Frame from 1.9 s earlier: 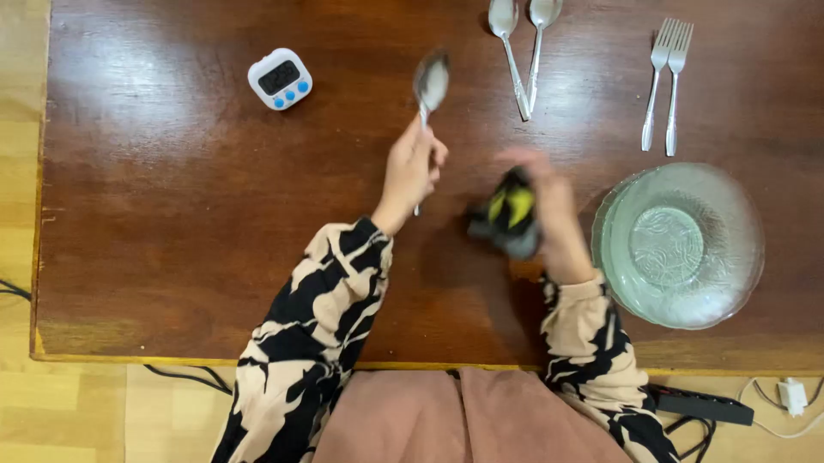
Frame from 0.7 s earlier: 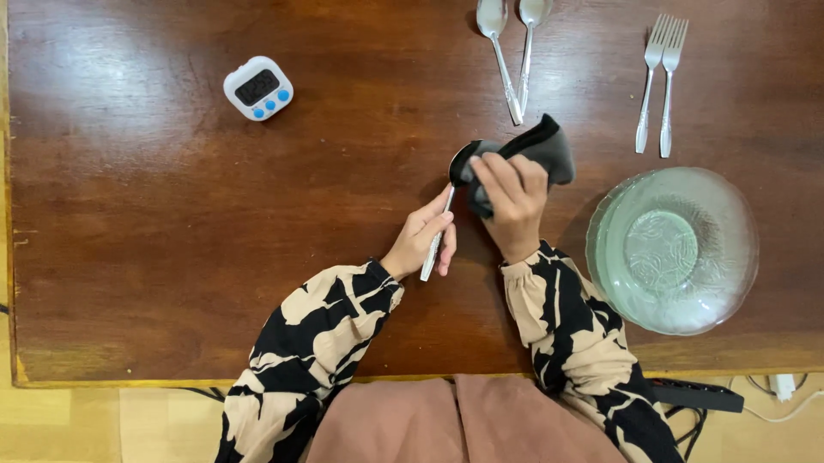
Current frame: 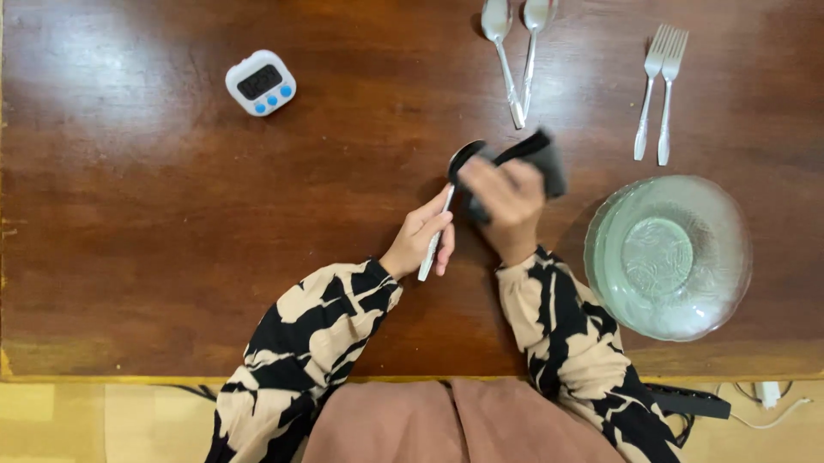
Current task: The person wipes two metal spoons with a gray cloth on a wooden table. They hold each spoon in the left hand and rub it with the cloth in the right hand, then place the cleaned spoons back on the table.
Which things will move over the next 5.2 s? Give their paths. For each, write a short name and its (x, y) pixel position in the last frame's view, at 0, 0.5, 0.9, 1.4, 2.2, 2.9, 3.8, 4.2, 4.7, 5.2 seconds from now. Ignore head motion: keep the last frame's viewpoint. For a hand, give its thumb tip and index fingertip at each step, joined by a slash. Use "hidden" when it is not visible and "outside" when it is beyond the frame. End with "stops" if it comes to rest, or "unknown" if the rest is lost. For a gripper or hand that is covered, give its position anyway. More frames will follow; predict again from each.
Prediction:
metal spoon: (447, 206) (443, 212) (439, 206) (450, 214) (464, 228) (458, 225) (466, 229) (462, 223) (459, 229) (459, 236)
gray cloth with black trim: (518, 170) (514, 179) (509, 176) (456, 207) (484, 220) (473, 232) (481, 226) (483, 221) (492, 219) (496, 222)
left hand: (445, 214)/(457, 181) (442, 219)/(453, 185) (438, 212)/(449, 181) (449, 236)/(455, 198) (450, 243)/(470, 220) (455, 242)/(475, 222) (458, 248)/(458, 271) (449, 244)/(470, 203) (452, 241)/(471, 233) (453, 246)/(474, 227)
right hand: (483, 179)/(462, 165) (470, 195)/(453, 183) (465, 189)/(445, 179) (433, 268)/(469, 173) (494, 222)/(481, 186) (486, 225)/(471, 201) (498, 202)/(492, 195) (509, 200)/(488, 194) (510, 198)/(503, 181) (507, 209)/(500, 186)

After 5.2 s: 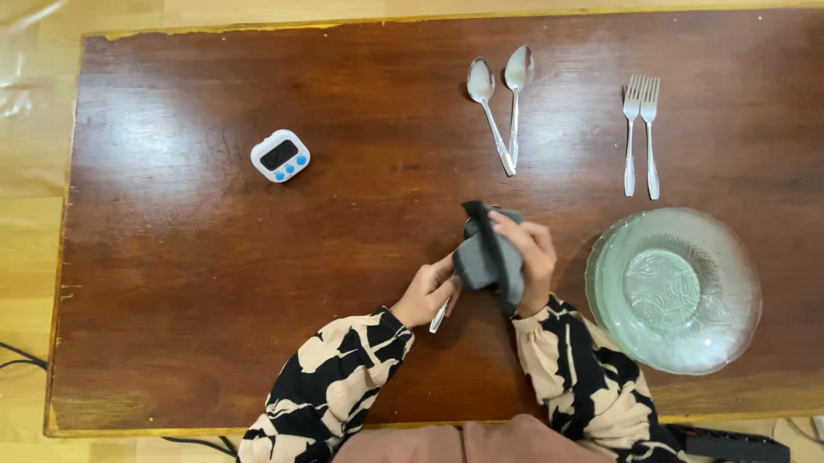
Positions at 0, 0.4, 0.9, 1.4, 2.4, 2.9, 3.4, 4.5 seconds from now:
metal spoon: (461, 270) (450, 260) (451, 260) (452, 264) (453, 255) (461, 259) (456, 256) (448, 235)
gray cloth with black trim: (488, 253) (476, 267) (485, 250) (484, 243) (480, 250) (481, 244) (476, 252) (447, 272)
left hand: (456, 280)/(474, 262) (440, 267)/(463, 251) (444, 273)/(463, 238) (447, 277)/(461, 277) (440, 275)/(458, 240) (451, 276)/(470, 265) (447, 269)/(466, 259) (421, 262)/(450, 240)
right hand: (497, 241)/(489, 221) (476, 304)/(469, 237) (480, 272)/(487, 222) (501, 228)/(487, 210) (486, 241)/(485, 217) (488, 234)/(477, 214) (476, 247)/(481, 222) (450, 271)/(442, 243)

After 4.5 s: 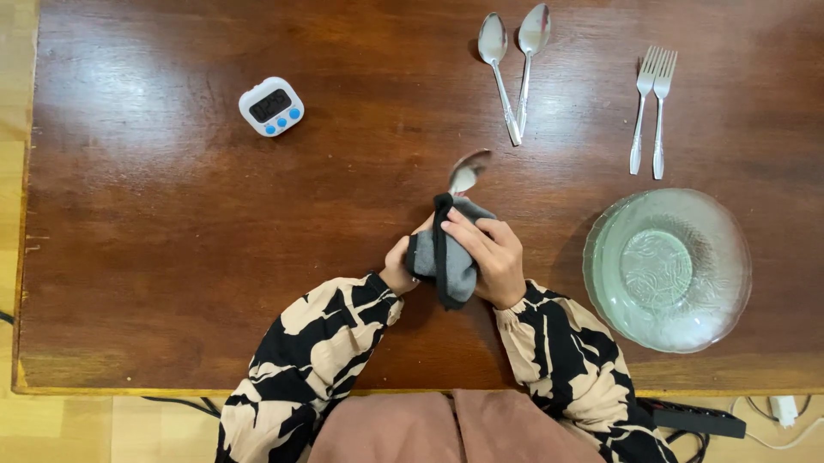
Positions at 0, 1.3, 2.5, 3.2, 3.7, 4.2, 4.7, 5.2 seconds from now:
metal spoon: (444, 208) (469, 192) (475, 207) (471, 206) (469, 202) (472, 202) (467, 197) (466, 195)
gray cloth with black trim: (445, 250) (426, 258) (503, 207) (499, 206) (498, 204) (474, 230) (479, 227) (482, 225)
left hand: (414, 235)/(445, 214) (419, 229)/(471, 201) (447, 239)/(465, 217) (443, 232)/(462, 217) (444, 230)/(460, 217) (444, 227)/(461, 214) (445, 230)/(453, 207) (452, 238)/(455, 204)
right hand: (448, 249)/(441, 218) (431, 262)/(423, 228) (515, 192)/(500, 179) (510, 193)/(492, 173) (513, 190)/(496, 173) (473, 217)/(451, 201) (485, 212)/(462, 199) (486, 216)/(459, 198)

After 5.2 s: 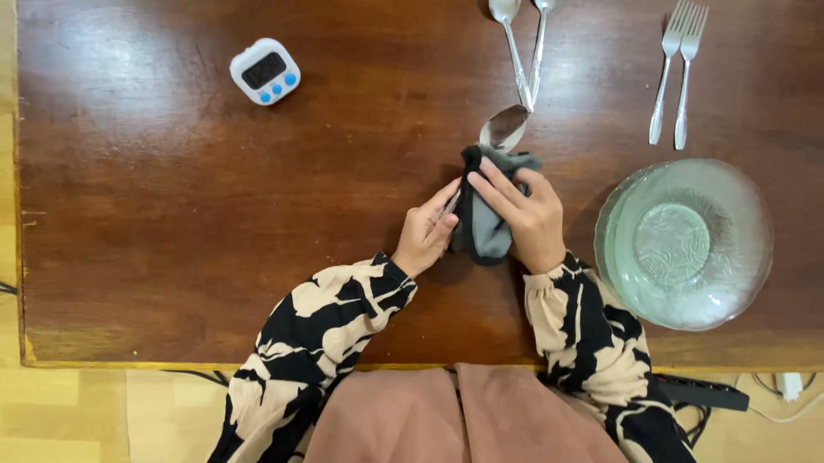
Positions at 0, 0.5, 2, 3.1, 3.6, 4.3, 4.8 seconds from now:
gray cloth with black trim: (491, 203) (473, 234) (508, 188) (490, 209) (472, 228) (503, 188) (491, 200)
left hand: (458, 216)/(462, 180) (449, 218)/(461, 189) (460, 213)/(468, 187) (443, 208)/(465, 197) (436, 210)/(453, 208) (450, 207)/(464, 199) (451, 204)/(465, 194)
right hand: (495, 194)/(467, 174) (471, 223)/(451, 209) (522, 169)/(497, 148) (486, 196)/(468, 179) (467, 220)/(451, 208) (504, 175)/(495, 160) (493, 184)/(477, 168)

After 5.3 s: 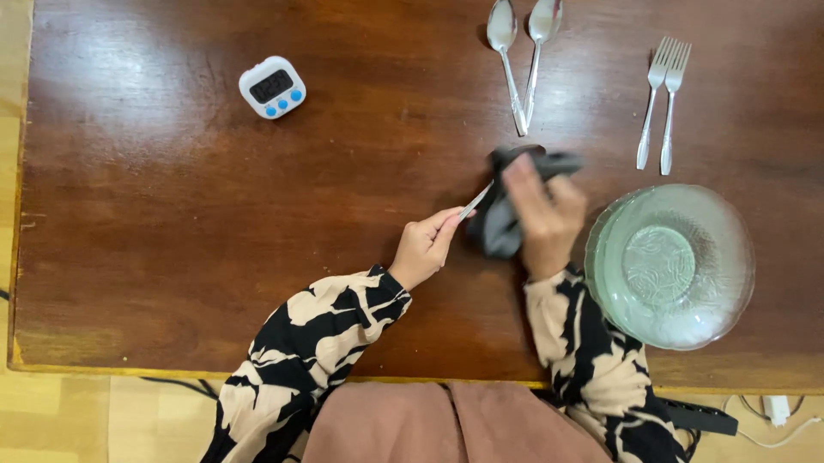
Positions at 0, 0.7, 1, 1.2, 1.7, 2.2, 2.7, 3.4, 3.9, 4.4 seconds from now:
gray cloth with black trim: (510, 197) (521, 184) (515, 184) (488, 212) (492, 209) (509, 195) (515, 198) (477, 223) (508, 195) (498, 199)
right hand: (520, 182)/(509, 166) (531, 175)/(516, 154) (528, 171)/(508, 152) (494, 193)/(478, 180) (497, 193)/(484, 175) (519, 186)/(509, 168) (524, 187)/(512, 165) (480, 216)/(465, 199) (516, 186)/(504, 172) (505, 189)/(493, 172)

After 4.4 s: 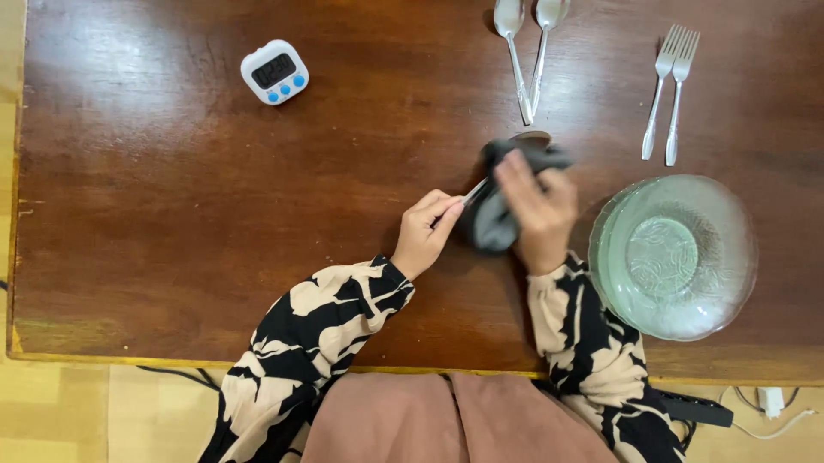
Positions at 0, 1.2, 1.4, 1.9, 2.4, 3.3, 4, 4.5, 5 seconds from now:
metal spoon: (480, 186) (484, 182) (484, 184) (486, 192) (494, 195) (495, 197) (482, 191) (486, 196) (486, 198)
gray cloth with black trim: (505, 192) (489, 209) (506, 198) (504, 194) (521, 188) (522, 173) (521, 156) stops
left hand: (457, 206)/(470, 199) (458, 207)/(471, 207) (460, 207)/(471, 199) (463, 212)/(472, 202) (477, 222)/(483, 197) (466, 222)/(484, 209) (457, 214)/(471, 221) (460, 218)/(472, 224) (461, 220)/(475, 224)
right hand: (513, 182)/(501, 165) (489, 199)/(477, 184) (510, 186)/(499, 166) (511, 181)/(500, 163) (519, 174)/(503, 170) (508, 196)/(550, 153) (519, 196)/(498, 167) (516, 195)/(503, 164) (522, 192)/(507, 162)

